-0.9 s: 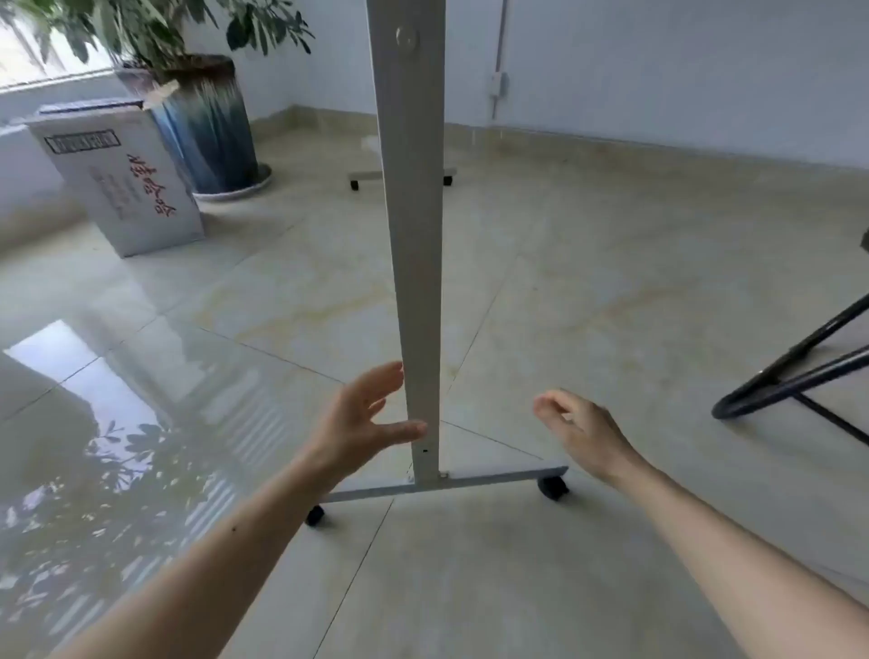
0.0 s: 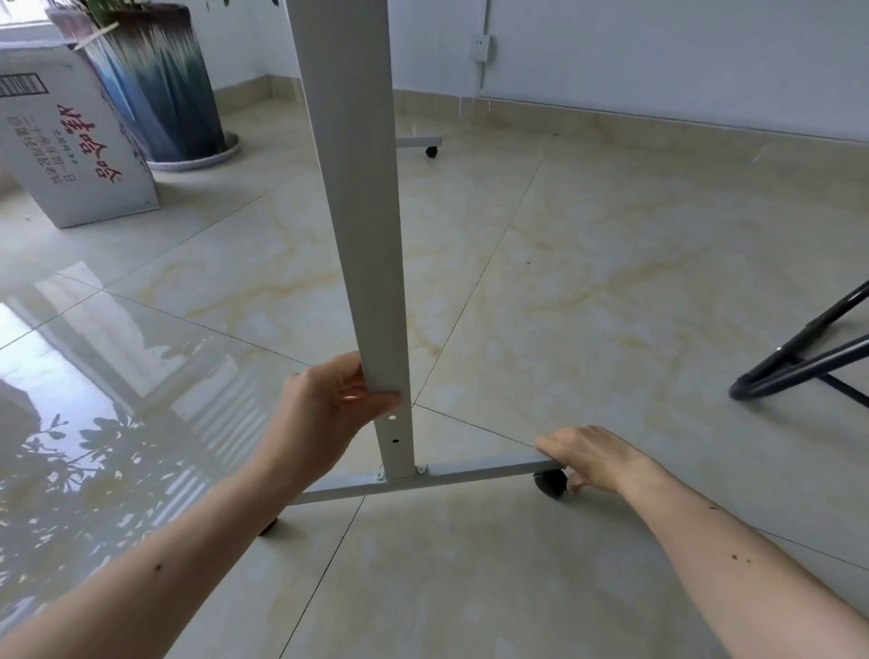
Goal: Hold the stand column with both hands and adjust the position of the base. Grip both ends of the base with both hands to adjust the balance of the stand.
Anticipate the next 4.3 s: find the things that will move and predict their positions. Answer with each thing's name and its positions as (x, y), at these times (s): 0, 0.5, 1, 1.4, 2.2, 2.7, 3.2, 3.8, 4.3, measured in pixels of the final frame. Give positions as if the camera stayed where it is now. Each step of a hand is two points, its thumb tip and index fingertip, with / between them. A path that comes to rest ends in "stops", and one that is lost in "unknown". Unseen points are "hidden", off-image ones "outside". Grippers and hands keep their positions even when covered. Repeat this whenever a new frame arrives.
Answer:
grey metal wheeled stand: (377, 299) (382, 302) (381, 306) (388, 302) (392, 306) (394, 306) (398, 309) (389, 316) (390, 314)
left hand: (385, 401)/(394, 386) (388, 401)/(395, 384) (323, 440)/(315, 396) (256, 523)/(246, 504) (270, 527)/(256, 513) (279, 527)/(264, 487) (231, 510)/(227, 519) (228, 514)/(218, 526) (229, 503)/(223, 518)
right hand: (577, 477)/(556, 452) (553, 479)/(536, 449) (353, 407)/(376, 325) (356, 374)/(373, 351) (357, 374)/(379, 349) (386, 410)/(404, 352) (565, 468)/(566, 475) stops

